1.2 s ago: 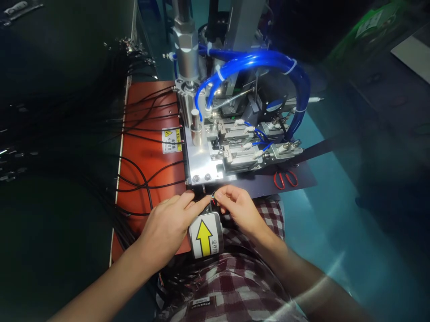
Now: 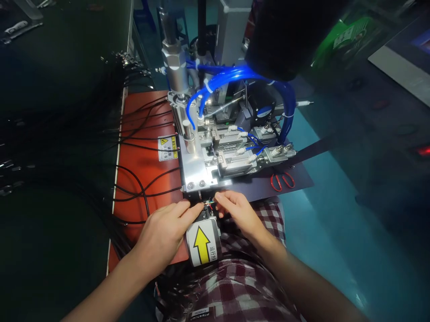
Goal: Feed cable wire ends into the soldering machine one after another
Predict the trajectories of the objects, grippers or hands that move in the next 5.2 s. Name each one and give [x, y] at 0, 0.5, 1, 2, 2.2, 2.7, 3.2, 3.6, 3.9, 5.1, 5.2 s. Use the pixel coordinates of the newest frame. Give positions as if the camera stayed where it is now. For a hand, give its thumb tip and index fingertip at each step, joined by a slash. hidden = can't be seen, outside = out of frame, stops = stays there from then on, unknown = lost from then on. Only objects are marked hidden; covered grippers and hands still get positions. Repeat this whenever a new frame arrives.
black cable with stripped wire ends: [131, 222] [132, 221] [127, 226] [124, 228] [124, 226] [124, 226] [126, 229] [122, 230] [126, 232] [123, 230] [116, 230]
left hand: [184, 215]/[202, 205] [183, 214]/[202, 205] [187, 213]/[201, 206] [189, 214]/[201, 206] [189, 214]/[201, 206] [189, 213]/[201, 205] [188, 219]/[202, 206] [188, 217]/[202, 206] [188, 214]/[203, 203] [138, 252]/[161, 219] [138, 252]/[161, 218]
right hand: [213, 194]/[216, 206] [210, 199]/[214, 205] [211, 198]/[214, 206] [212, 198]/[215, 205] [211, 205]/[214, 211] [213, 203]/[215, 211] [210, 196]/[213, 205] [209, 197]/[214, 207] [211, 196]/[213, 206] [229, 195]/[223, 205] [230, 198]/[226, 207]

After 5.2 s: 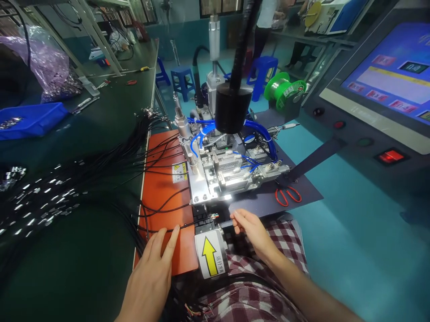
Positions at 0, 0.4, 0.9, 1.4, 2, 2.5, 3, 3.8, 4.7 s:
black cable with stripped wire ends: [149, 231] [160, 209] stops
black cable with stripped wire ends: hidden hidden [200, 247] [210, 241] [203, 241] [201, 239] [201, 238] [200, 243] [199, 239]
left hand: [160, 259]/[178, 230] [161, 233]/[178, 214] [183, 249]/[193, 238] [207, 252]/[210, 246] [226, 236]/[224, 249] [224, 232]/[223, 233] [224, 233]/[221, 235] [223, 240]/[222, 245] [219, 232]/[217, 238]
right hand: [234, 210]/[232, 220] [236, 214]/[236, 223] [251, 209]/[237, 225] [232, 225]/[233, 237] [230, 224]/[231, 232] [224, 231]/[228, 238] [223, 236]/[226, 245] [224, 223]/[225, 236] [221, 230]/[224, 236]

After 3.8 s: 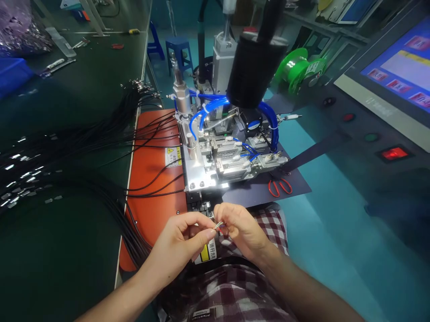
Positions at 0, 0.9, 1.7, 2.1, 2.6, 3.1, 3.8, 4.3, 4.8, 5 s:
black cable with stripped wire ends: [193, 233] [192, 228] [191, 227] [189, 223] [190, 224] [190, 223] [146, 229] stops
left hand: [218, 229]/[217, 235] [214, 221]/[211, 227] [213, 222]/[210, 228] [209, 216]/[203, 225] [211, 217]/[204, 227] [210, 219]/[209, 219] [192, 211]/[201, 206] stops
right hand: [220, 212]/[220, 225] [216, 219]/[219, 225] [214, 223]/[217, 230] [211, 219]/[213, 228] [209, 217]/[212, 223] [212, 211]/[217, 219] [211, 200]/[214, 206] stops

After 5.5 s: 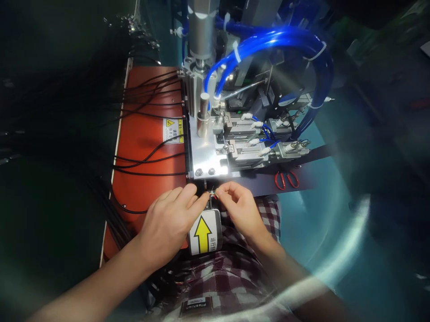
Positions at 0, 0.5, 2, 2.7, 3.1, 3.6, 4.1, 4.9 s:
left hand: [198, 202]/[207, 193] [196, 201]/[205, 194] [192, 200]/[205, 195] [193, 201]/[204, 198] [191, 201]/[202, 197] [197, 206]/[209, 195] [196, 206]/[209, 194] [175, 218]/[182, 197]

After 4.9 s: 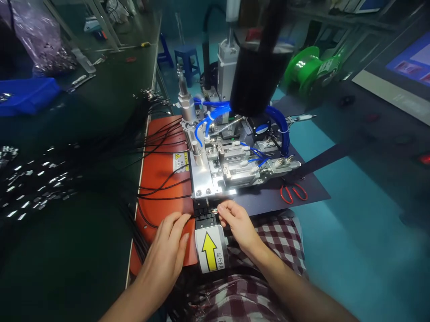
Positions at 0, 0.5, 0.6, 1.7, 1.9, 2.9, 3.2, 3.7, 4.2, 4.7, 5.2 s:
black cable with stripped wire ends: [152, 224] [155, 223] [154, 222] [159, 203] stops
black cable with stripped wire ends: hidden hidden hidden [142, 267] [143, 270] [157, 235] [152, 237] stops
left hand: [186, 234]/[191, 215] [179, 244]/[183, 219] [178, 246]/[182, 220] [149, 269]/[156, 280] [144, 274]/[151, 286] [229, 232]/[234, 239] [219, 228]/[223, 228] [223, 227]/[225, 223] [222, 224]/[223, 223] [223, 226]/[222, 226] [222, 228]/[221, 231]
right hand: [218, 205]/[220, 214] [228, 200]/[222, 212] [235, 201]/[228, 212] [243, 208]/[240, 220] [242, 209]/[239, 222] [252, 212]/[242, 224] [235, 216]/[229, 228] [220, 230]/[224, 235] [219, 235]/[225, 241] [228, 221]/[229, 228] [224, 223]/[226, 233]

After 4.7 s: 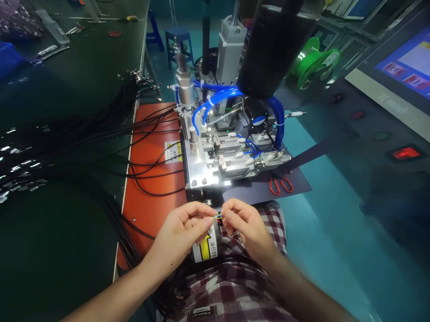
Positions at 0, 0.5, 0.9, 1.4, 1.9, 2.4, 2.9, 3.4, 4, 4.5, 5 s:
black cable with stripped wire ends: [141, 233] [142, 230] [142, 232] [141, 235] [141, 236] [141, 236] [141, 236] [139, 234] [140, 233] [141, 239] [139, 243]
left hand: [219, 216]/[217, 217] [218, 218]/[216, 221] [221, 220]/[216, 225] [215, 216]/[211, 222] [214, 215]/[211, 222] [214, 217]/[210, 225] [214, 216]/[211, 224] [197, 210]/[205, 208] [194, 212]/[208, 203] [211, 216]/[213, 218] [209, 216]/[208, 221]
right hand: [223, 211]/[224, 218] [220, 213]/[221, 223] [219, 213]/[222, 222] [215, 218]/[218, 223] [215, 215]/[218, 221] [216, 212]/[218, 222] [215, 212]/[218, 220] [213, 198]/[218, 207] [212, 197]/[215, 204] [216, 210]/[218, 218] [210, 222]/[212, 227]

